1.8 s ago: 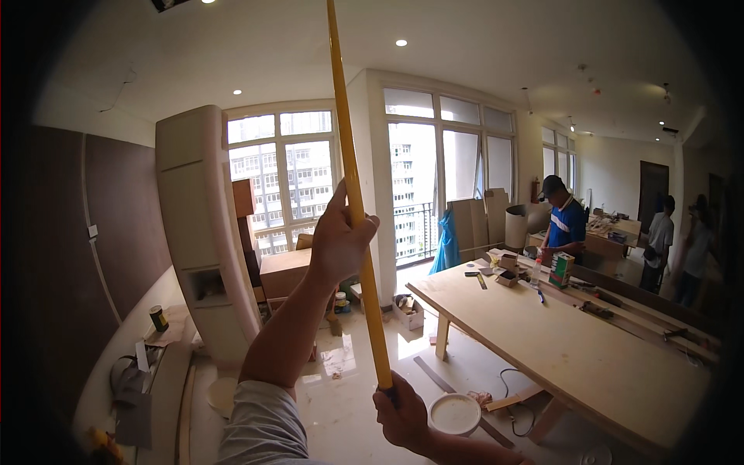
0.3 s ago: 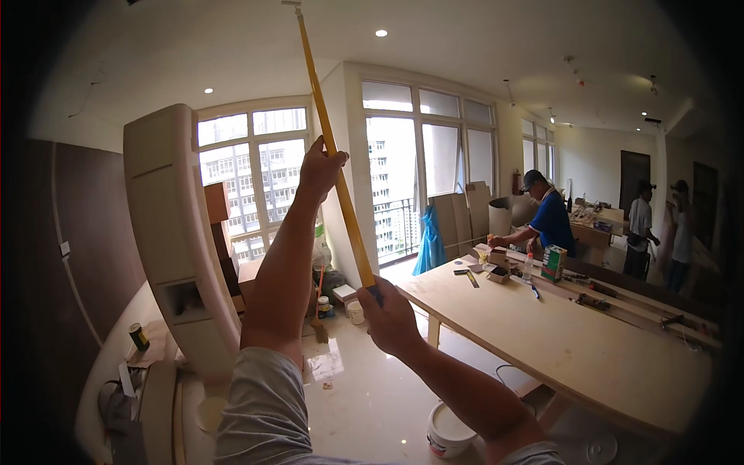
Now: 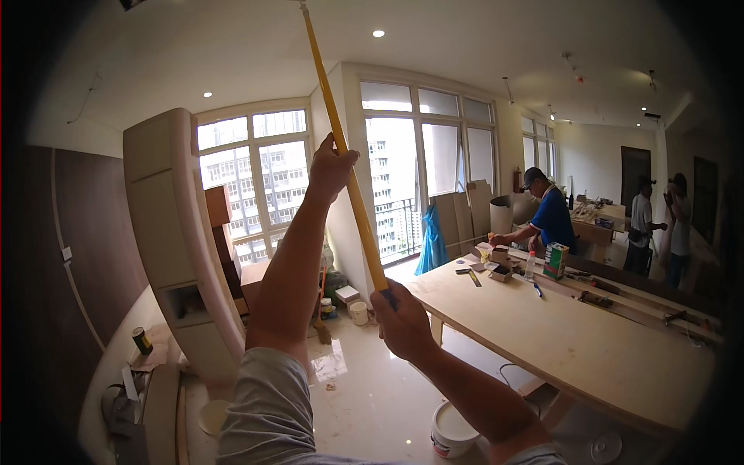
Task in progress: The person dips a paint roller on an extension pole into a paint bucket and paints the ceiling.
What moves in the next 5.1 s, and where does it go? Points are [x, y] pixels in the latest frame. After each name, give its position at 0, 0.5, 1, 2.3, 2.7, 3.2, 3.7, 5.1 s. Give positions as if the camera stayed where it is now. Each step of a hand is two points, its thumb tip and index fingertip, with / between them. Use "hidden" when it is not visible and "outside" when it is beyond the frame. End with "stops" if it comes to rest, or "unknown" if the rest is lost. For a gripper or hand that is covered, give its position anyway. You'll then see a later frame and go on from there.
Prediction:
paint roller on yellow extension pole: [337, 130] [423, 143] [490, 208] [330, 140] [352, 133] [460, 164] [487, 188] [311, 119]
left hand: [356, 151]/[351, 138] [454, 193]/[422, 151] [539, 268]/[483, 208] [344, 155]/[339, 143] [369, 157]/[363, 143] [495, 215]/[455, 163] [528, 255]/[475, 185] [332, 141]/[328, 128]
right hand: [373, 294]/[375, 285] [465, 388]/[464, 368] [504, 450]/[502, 427] [363, 289]/[367, 279] [394, 312]/[393, 299] [490, 407]/[487, 385] [508, 454]/[505, 433] [350, 314]/[350, 306]

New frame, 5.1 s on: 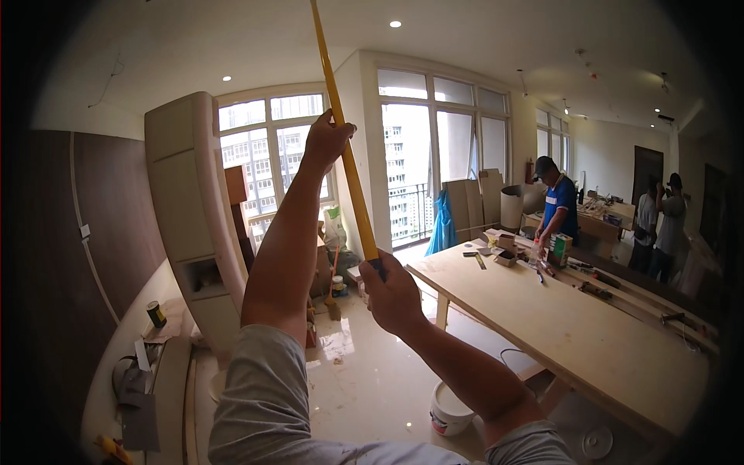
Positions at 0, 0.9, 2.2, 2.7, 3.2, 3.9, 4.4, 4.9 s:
paint roller on yellow extension pole: [336, 107] [407, 236] outside outside [177, 441] [160, 407] [156, 390] [151, 392]
left hand: [353, 125]/[349, 114] [440, 306]/[413, 291] unknown
right hand: [363, 264]/[363, 260] [428, 440]/[426, 414] outside outside [185, 441]/[188, 443] [184, 413]/[187, 416] [178, 404]/[181, 407] [174, 405]/[176, 408]

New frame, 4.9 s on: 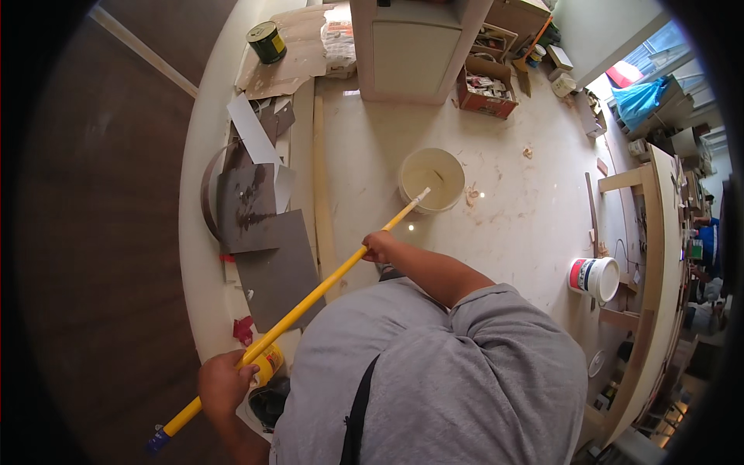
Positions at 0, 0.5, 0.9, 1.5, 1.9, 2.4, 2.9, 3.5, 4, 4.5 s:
paint roller on yellow extension pole: [352, 260] [342, 273] [336, 279] [334, 287] [333, 293] [333, 294] [313, 209] hidden hidden hidden
left hand: [255, 366]/[244, 352] [239, 386]/[226, 371] [234, 392]/[222, 380] [230, 404]/[218, 392] [226, 414]/[214, 402] [231, 413]/[219, 403] [264, 396]/[253, 393] [257, 388]/[248, 385] [171, 401]/[159, 384] [98, 390]/[89, 371]
right hand: [362, 238]/[363, 240] [348, 253]/[351, 253] [345, 257]/[348, 258] [342, 264]/[345, 264] [339, 270]/[342, 272] [338, 271]/[341, 272] [304, 207]/[308, 197] unknown

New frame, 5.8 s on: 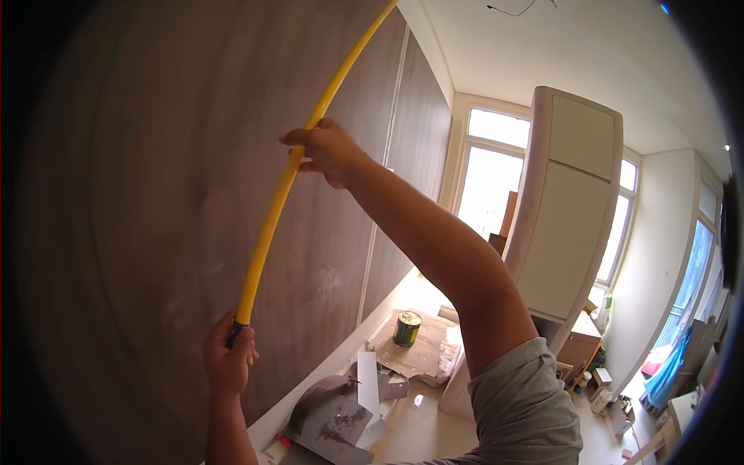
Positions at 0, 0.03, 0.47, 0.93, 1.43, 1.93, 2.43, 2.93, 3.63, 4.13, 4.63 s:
paint roller on yellow extension pole: [308, 130] [301, 132] [223, 146] [288, 109] [344, 116] [361, 123] [305, 136] [245, 151] [350, 112] [359, 124] [290, 139]
left hand: [253, 323]/[249, 304] [245, 330]/[241, 311] [185, 386]/[181, 363] [211, 333]/[208, 311] [283, 263]/[278, 252] [300, 279]/[295, 266] [244, 353]/[239, 332] [207, 417]/[204, 393] [278, 297]/[272, 280] [299, 279]/[292, 266] [227, 379]/[224, 357]
right hand: [286, 132]/[299, 133] [278, 136]/[293, 135] [189, 174]/[224, 149] [263, 102]/[273, 108] [334, 95]/[336, 100] [343, 111]/[348, 118] [273, 139]/[294, 139] [208, 180]/[248, 149] [331, 95]/[335, 103] [341, 105]/[345, 112] [245, 144]/[282, 144]

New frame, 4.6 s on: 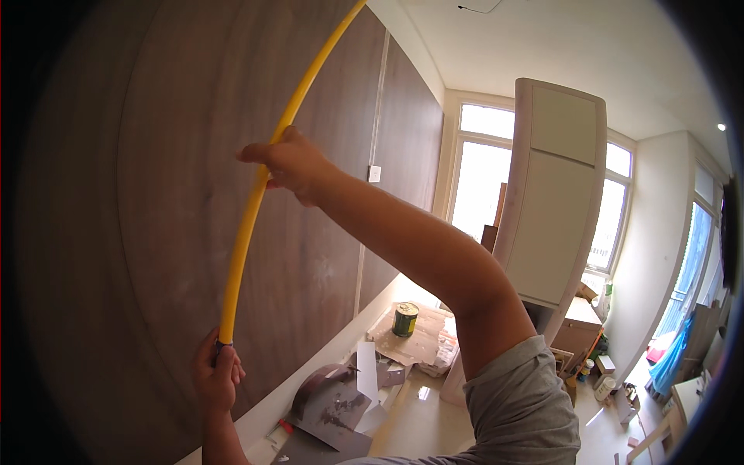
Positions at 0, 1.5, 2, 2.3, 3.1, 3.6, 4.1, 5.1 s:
paint roller on yellow extension pole: [274, 144] [479, 435] outside outside outside outside outside outside
left hand: [227, 342]/[225, 325] outside outside outside outside outside outside outside
right hand: [240, 149]/[269, 148] [467, 442]/[457, 449] outside outside outside outside outside outside

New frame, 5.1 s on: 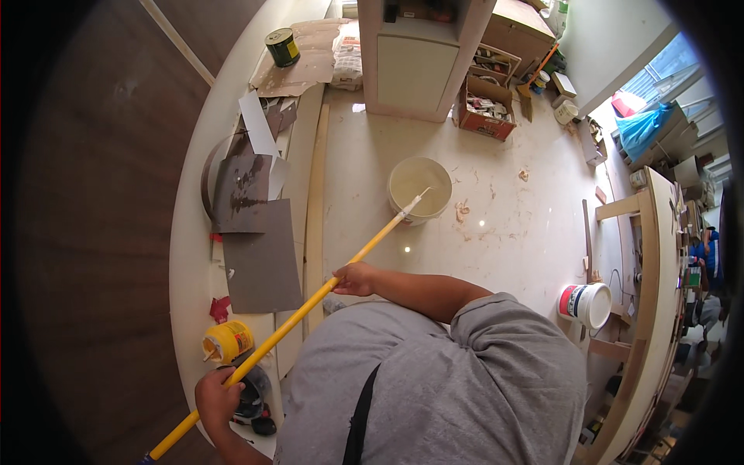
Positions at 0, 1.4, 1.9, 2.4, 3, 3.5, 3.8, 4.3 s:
paint roller on yellow extension pole: [332, 282] [195, 99] hidden hidden hidden hidden hidden hidden
left hand: [242, 382]/[233, 367] [229, 347]/[222, 342] [209, 325]/[205, 317] [96, 293]/[98, 281] [54, 183]/[62, 182] [63, 173]/[71, 169] [84, 245]/[85, 236] [88, 310]/[88, 295]
right hand: [333, 268]/[333, 273] [137, 131]/[151, 108] unknown

